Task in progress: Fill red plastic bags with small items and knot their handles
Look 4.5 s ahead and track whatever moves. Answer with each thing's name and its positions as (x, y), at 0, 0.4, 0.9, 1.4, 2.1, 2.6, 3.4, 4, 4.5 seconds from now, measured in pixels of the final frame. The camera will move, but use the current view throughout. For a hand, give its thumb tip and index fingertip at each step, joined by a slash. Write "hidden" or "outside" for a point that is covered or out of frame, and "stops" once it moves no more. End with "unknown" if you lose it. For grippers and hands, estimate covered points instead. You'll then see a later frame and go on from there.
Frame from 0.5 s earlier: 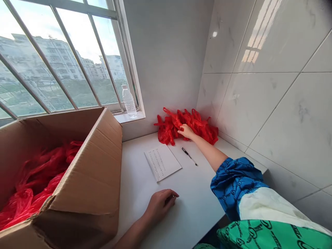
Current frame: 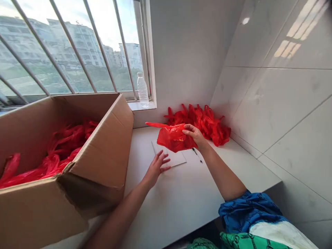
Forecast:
knotted red plastic bag: (175, 138) (167, 149) (166, 150) (170, 149) (171, 151) (168, 149) (169, 154) (170, 153) (170, 158)
left hand: (165, 155)/(166, 152) (159, 155)/(156, 153) (160, 154)/(158, 153) (168, 160)/(169, 155) (161, 154)/(159, 151) (158, 151)/(155, 150) (153, 152)/(159, 151) (163, 155)/(162, 156) (164, 158)/(165, 153)
right hand: (183, 131)/(184, 128) (180, 146)/(179, 144) (178, 150)/(177, 145) (183, 143)/(176, 147) (176, 148)/(175, 149) (178, 148)/(174, 146) (180, 147)/(182, 145) (180, 148)/(178, 145) (174, 153)/(170, 151)

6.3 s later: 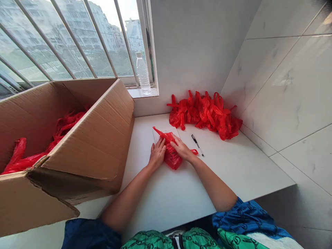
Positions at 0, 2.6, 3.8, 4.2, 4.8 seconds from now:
knotted red plastic bag: (172, 151) (68, 184) hidden hidden hidden
knotted red plastic bag: hidden hidden (204, 108) (202, 111) (170, 139)
left hand: (164, 146)/(166, 138) (60, 146)/(67, 143) (163, 187)/(167, 189) (165, 184)/(168, 187) (161, 141)/(159, 136)
right hand: (172, 141)/(172, 134) (177, 152)/(180, 150) (194, 119)/(192, 116) (201, 110)/(201, 109) (184, 125)/(180, 130)

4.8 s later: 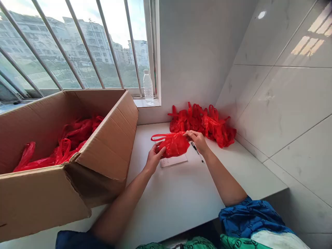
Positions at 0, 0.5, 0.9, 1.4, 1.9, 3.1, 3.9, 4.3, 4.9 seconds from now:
knotted red plastic bag: (174, 145) (170, 148) (170, 148) (170, 149) (173, 152) (174, 158) stops
left hand: (166, 147)/(163, 142) (164, 152)/(160, 146) (164, 153)/(161, 148) (160, 148)/(163, 148) (167, 154)/(166, 151) (172, 155)/(173, 147) (172, 156)/(173, 148) (169, 153)/(170, 144) (172, 156)/(173, 147)
right hand: (187, 132)/(183, 137) (176, 152)/(180, 147) (177, 153)/(178, 151) (182, 146)/(181, 145) (181, 147)/(178, 145) (174, 154)/(175, 146) (174, 154)/(174, 146) (178, 148)/(176, 140) (173, 154)/(171, 145)

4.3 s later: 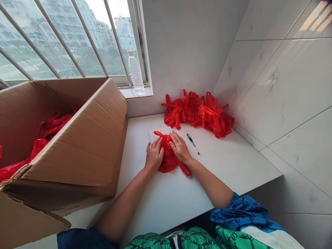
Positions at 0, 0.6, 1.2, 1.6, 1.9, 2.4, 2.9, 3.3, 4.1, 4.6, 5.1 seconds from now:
knotted red plastic bag: (168, 154) (168, 154) (168, 153) (167, 150) (167, 150) (168, 151) (169, 152) (171, 151) (169, 151) (111, 145) outside
left hand: (161, 148)/(163, 138) (165, 151)/(166, 141) (167, 158)/(165, 155) (158, 152)/(159, 152) (165, 160)/(164, 156) (168, 162)/(169, 157) (169, 163)/(170, 157) (171, 161)/(169, 155) (169, 145)/(169, 147) unknown
right hand: (171, 142)/(169, 134) (166, 148)/(165, 139) (174, 147)/(171, 145) (175, 143)/(175, 140) (171, 147)/(169, 143) (170, 147)/(171, 143) (173, 152)/(171, 144) (175, 148)/(174, 142) (182, 138)/(180, 142) (176, 147)/(174, 148) (175, 148)/(174, 149)

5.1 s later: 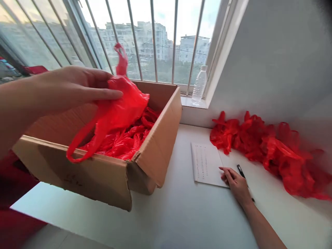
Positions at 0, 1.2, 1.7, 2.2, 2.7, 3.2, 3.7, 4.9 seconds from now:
untied red plastic bag: hidden hidden (288, 154) (288, 154) (295, 152) (208, 155) (210, 160) (212, 161)
right hand: (224, 170)/(219, 169) (219, 169)/(218, 170) (222, 162)/(218, 165) (294, 157)/(296, 152) outside/(329, 151) (226, 164)/(222, 160) (235, 166)/(230, 161) (245, 171)/(241, 169)

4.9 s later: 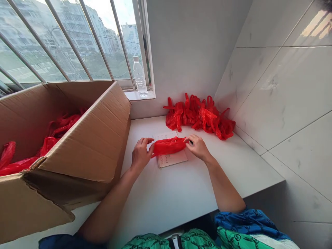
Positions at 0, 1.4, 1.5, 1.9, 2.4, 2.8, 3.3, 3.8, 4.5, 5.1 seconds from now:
small wrapped candy: hidden hidden hidden hidden hidden hidden hidden (178, 141) (178, 141) (172, 144)
left hand: (153, 144)/(154, 142) (160, 154)/(163, 159) (159, 156)/(162, 161) (162, 154)/(159, 160) (162, 157)/(167, 154) (163, 155)/(169, 147) (166, 152)/(166, 146) (164, 149)/(164, 147) (161, 148)/(164, 146) (166, 155)/(165, 150)
right hand: (187, 143)/(184, 143) (192, 143)/(190, 136) (174, 153)/(172, 156) (182, 156)/(176, 145) (180, 149)/(177, 149) (177, 143)/(178, 142) (183, 147)/(181, 146) (182, 138)/(178, 134) (177, 144)/(175, 141) (185, 145)/(179, 143)

